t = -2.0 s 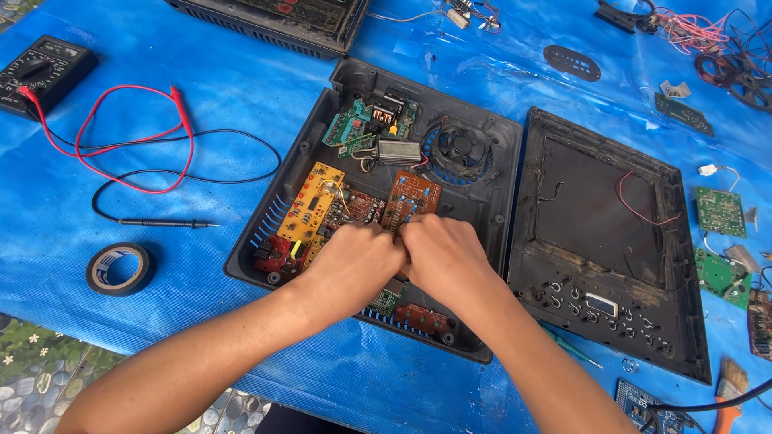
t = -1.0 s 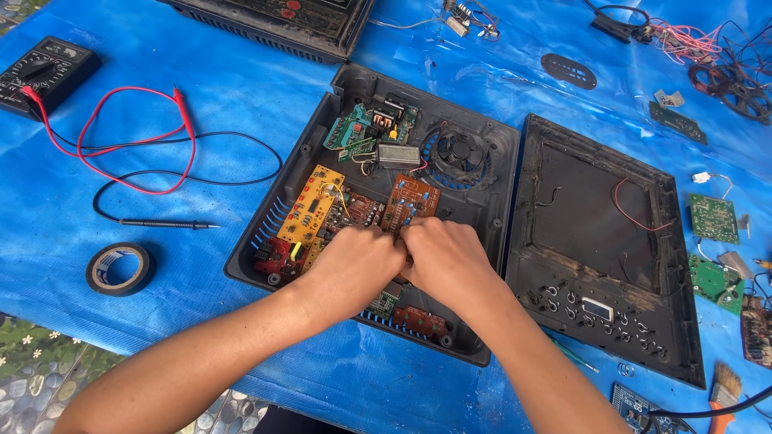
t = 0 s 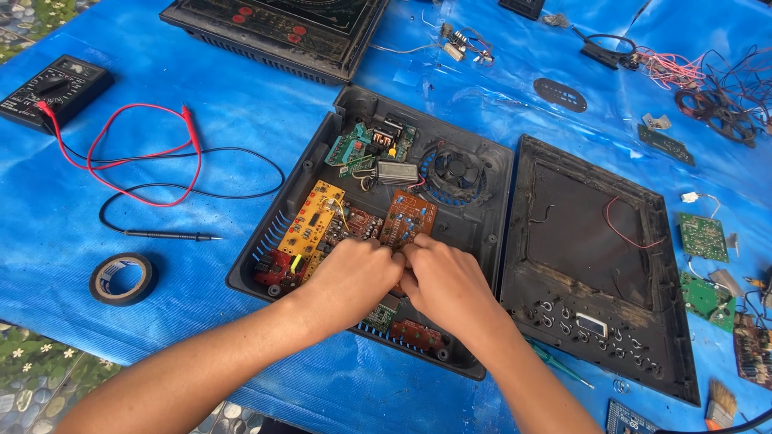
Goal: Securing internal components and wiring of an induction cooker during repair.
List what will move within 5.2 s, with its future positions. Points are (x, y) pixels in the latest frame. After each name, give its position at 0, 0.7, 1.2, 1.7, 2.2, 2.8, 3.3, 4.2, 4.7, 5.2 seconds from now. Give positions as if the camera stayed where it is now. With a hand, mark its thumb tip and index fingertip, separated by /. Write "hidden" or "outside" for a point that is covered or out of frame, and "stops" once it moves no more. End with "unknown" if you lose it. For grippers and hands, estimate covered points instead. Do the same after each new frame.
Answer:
left hand: (371, 278)/(386, 270) (379, 270)/(385, 272) (386, 272)/(382, 271) (390, 270)/(383, 269) (387, 267)/(382, 269) (388, 272)/(379, 272) (386, 255)/(387, 258) (394, 268)/(380, 271) (389, 269)/(389, 265) (379, 280)/(394, 276)
right hand: (413, 271)/(414, 277) (410, 281)/(407, 270) (419, 288)/(421, 282) (417, 291)/(418, 284) (418, 293)/(419, 287) (434, 286)/(422, 289) (447, 287)/(421, 283) (431, 296)/(410, 289) (424, 297)/(410, 284) (427, 295)/(415, 294)

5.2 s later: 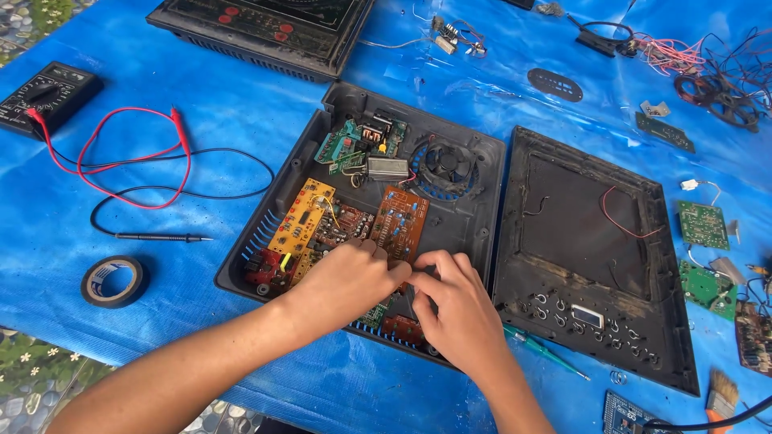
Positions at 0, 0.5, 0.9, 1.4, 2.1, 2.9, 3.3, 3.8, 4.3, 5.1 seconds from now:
right hand: (420, 291)/(409, 289) (418, 291)/(413, 296) (419, 292)/(417, 300) (419, 291)/(412, 292) (423, 292)/(406, 291) (422, 294)/(405, 291) (419, 291)/(402, 277) (416, 292)/(398, 280) stops

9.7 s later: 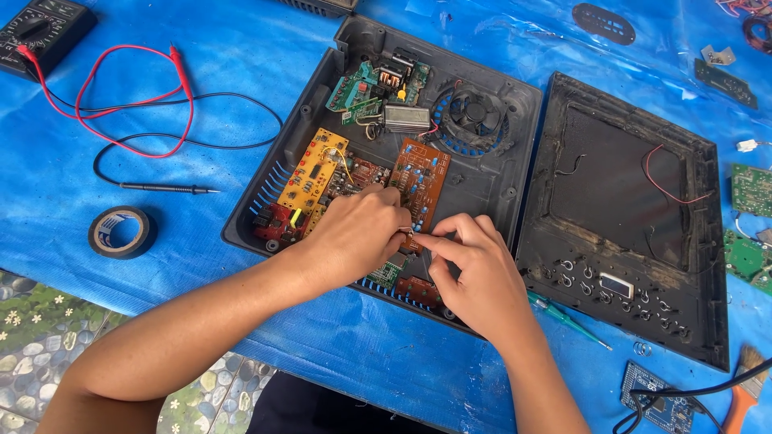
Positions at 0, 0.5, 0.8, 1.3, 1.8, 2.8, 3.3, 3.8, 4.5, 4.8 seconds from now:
left hand: (395, 233)/(397, 233) (398, 236)/(392, 234) (410, 228)/(392, 235) (411, 231)/(399, 233) (411, 235)/(401, 236) (395, 238)/(396, 235) stops
right hand: (438, 258)/(417, 246) (439, 256)/(417, 245) (430, 254)/(416, 237) (433, 255)/(417, 235) (433, 253)/(417, 233) (422, 245)/(418, 243) (419, 240)/(419, 244) (423, 239)/(421, 243) stops

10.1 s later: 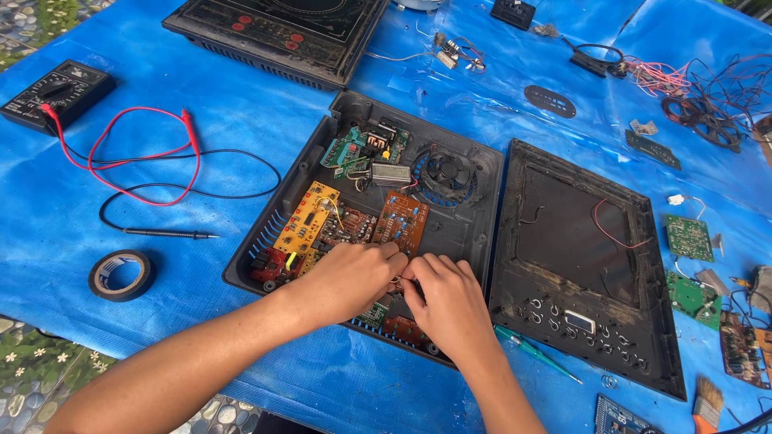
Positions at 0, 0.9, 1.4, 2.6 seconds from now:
left hand: (388, 282)/(393, 271) (379, 283)/(379, 271) (385, 285)/(377, 275) (412, 293)/(378, 269)
right hand: (410, 283)/(410, 283) (406, 280)/(411, 276) (410, 278)/(414, 282) (421, 266)/(437, 289)

